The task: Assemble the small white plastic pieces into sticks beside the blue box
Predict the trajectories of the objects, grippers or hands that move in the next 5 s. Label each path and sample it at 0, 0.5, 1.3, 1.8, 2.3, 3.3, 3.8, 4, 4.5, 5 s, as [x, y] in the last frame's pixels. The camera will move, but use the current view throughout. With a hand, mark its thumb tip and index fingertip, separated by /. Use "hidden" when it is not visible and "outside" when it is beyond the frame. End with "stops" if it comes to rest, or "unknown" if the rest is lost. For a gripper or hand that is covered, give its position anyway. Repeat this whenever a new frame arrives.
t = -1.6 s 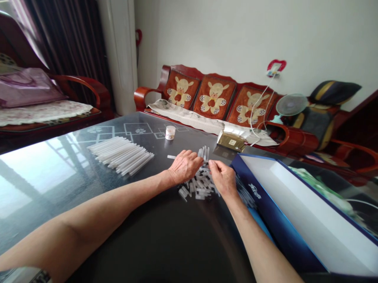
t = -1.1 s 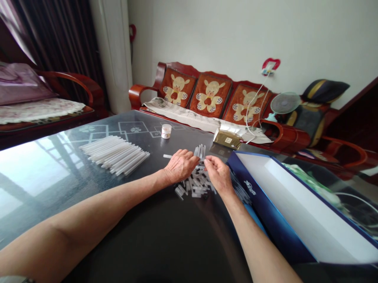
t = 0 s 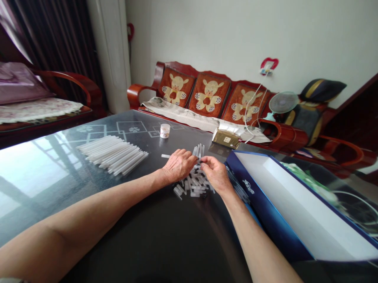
translucent white pen barrel: [179, 158] [179, 158] [178, 157] [179, 158] [172, 156] [186, 152] [194, 149] [201, 154] [198, 158] [199, 157]
right hand: [201, 163]/[201, 159] [202, 161]/[200, 162] [203, 165]/[201, 163] [202, 162]/[200, 165] [217, 158]/[218, 153] [216, 162]/[214, 158] [208, 155]/[207, 157] [214, 155]/[216, 154] [212, 153]/[213, 151] [210, 151]/[211, 155]

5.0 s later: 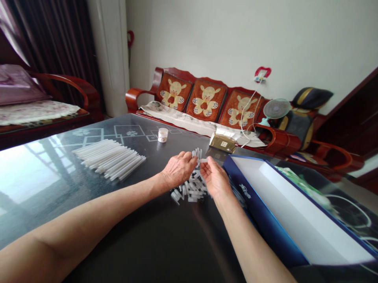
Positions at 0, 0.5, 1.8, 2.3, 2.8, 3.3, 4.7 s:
translucent white pen barrel: [196, 161] [194, 164] [185, 163] [184, 164] [183, 153] [139, 162] hidden
left hand: [194, 164]/[193, 163] [199, 163]/[198, 172] [193, 158]/[193, 164] [191, 160]/[190, 164] [185, 154]/[184, 154] [142, 163]/[140, 164] unknown
right hand: [207, 156]/[208, 160] [209, 158]/[208, 156] [223, 156]/[224, 153] [207, 170]/[203, 165] [207, 169]/[204, 165] [206, 170]/[202, 166] [210, 168]/[205, 162]

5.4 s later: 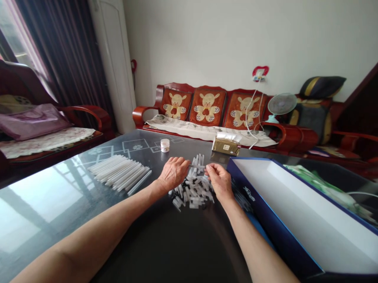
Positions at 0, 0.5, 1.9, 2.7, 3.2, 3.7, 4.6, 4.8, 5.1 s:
translucent white pen barrel: [189, 166] [176, 170] [178, 173] [172, 171] [169, 168] [170, 158] [191, 164] [189, 168] [191, 170]
left hand: [189, 167]/[190, 165] [194, 172]/[192, 171] [194, 174]/[194, 172] [192, 172]/[189, 173] [185, 166]/[189, 161] [177, 152]/[180, 146] [186, 164]/[184, 163] [192, 169]/[188, 169] [194, 172]/[192, 172]
right hand: [207, 165]/[207, 167] [198, 167]/[198, 171] [202, 171]/[200, 170] [198, 173]/[194, 165] [214, 173]/[210, 171] [232, 177]/[226, 177] [206, 163]/[209, 166] [203, 165]/[206, 167] [203, 165]/[204, 167]

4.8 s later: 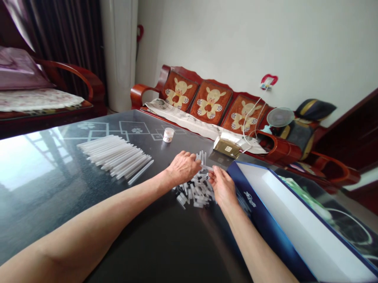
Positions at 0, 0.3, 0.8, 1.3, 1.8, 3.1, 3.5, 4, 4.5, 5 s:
translucent white pen barrel: [198, 165] [200, 168] [199, 170] [205, 169] [203, 167] [200, 170] [203, 172] [191, 166] [193, 165] [194, 163]
left hand: [201, 167]/[195, 166] [204, 170]/[200, 170] [207, 171]/[202, 173] [209, 169]/[204, 173] [203, 169]/[203, 171] [208, 170]/[205, 171] [208, 168]/[207, 176] [199, 160]/[197, 166] stops
right hand: [214, 165]/[214, 167] [215, 165]/[214, 167] [214, 166]/[215, 167] [222, 163]/[216, 162] [218, 164]/[216, 168] [217, 165]/[215, 167] [228, 162]/[227, 161] [215, 181]/[215, 187] [214, 180]/[215, 188] [195, 181]/[191, 172]

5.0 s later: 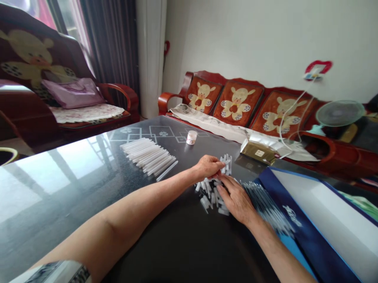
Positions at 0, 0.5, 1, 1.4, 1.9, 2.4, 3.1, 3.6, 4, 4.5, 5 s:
translucent white pen barrel: [219, 166] [207, 154] [175, 168] [174, 170] stops
translucent white pen barrel: hidden hidden hidden hidden [226, 162] [223, 155] [227, 167] [225, 169] [215, 171] [212, 172] [210, 173]
left hand: [224, 163]/[222, 170] [211, 153]/[208, 155] [179, 168]/[176, 166] [204, 163]/[203, 161] [225, 169]/[224, 166] [215, 163]/[216, 159] [212, 167]/[215, 165] [223, 172]/[224, 171] [233, 178]/[229, 175] [231, 179]/[227, 176] [229, 178]/[225, 178]
right hand: [219, 185]/[215, 175] [222, 188]/[218, 178] [221, 188]/[215, 184] [221, 188]/[215, 188] [221, 188]/[216, 191] [227, 186]/[220, 184] [250, 169]/[250, 170] [250, 169]/[246, 175] [243, 175]/[237, 176] [240, 176]/[233, 177] [240, 176]/[232, 175]

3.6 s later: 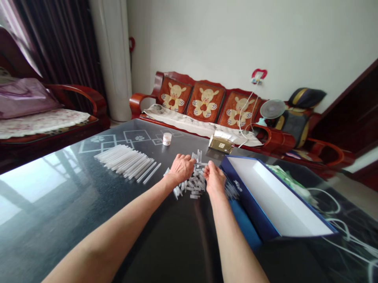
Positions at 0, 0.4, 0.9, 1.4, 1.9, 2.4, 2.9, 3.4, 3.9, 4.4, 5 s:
translucent white pen barrel: [194, 163] [187, 165] [185, 166] [184, 168] stops
left hand: [193, 165]/[194, 164] [200, 168]/[198, 166] [198, 170]/[197, 168] [197, 169]/[195, 169] [198, 168]/[198, 167] [198, 168]/[196, 167] [197, 168]/[196, 167] stops
right hand: [210, 160]/[209, 164] [206, 165]/[204, 167] [204, 166]/[201, 168] [204, 166]/[200, 166] [204, 166]/[199, 168] [204, 167]/[200, 166] [202, 167]/[199, 166] [202, 168]/[200, 165] [202, 168]/[199, 166] [202, 167]/[199, 167] [199, 168]/[197, 167]

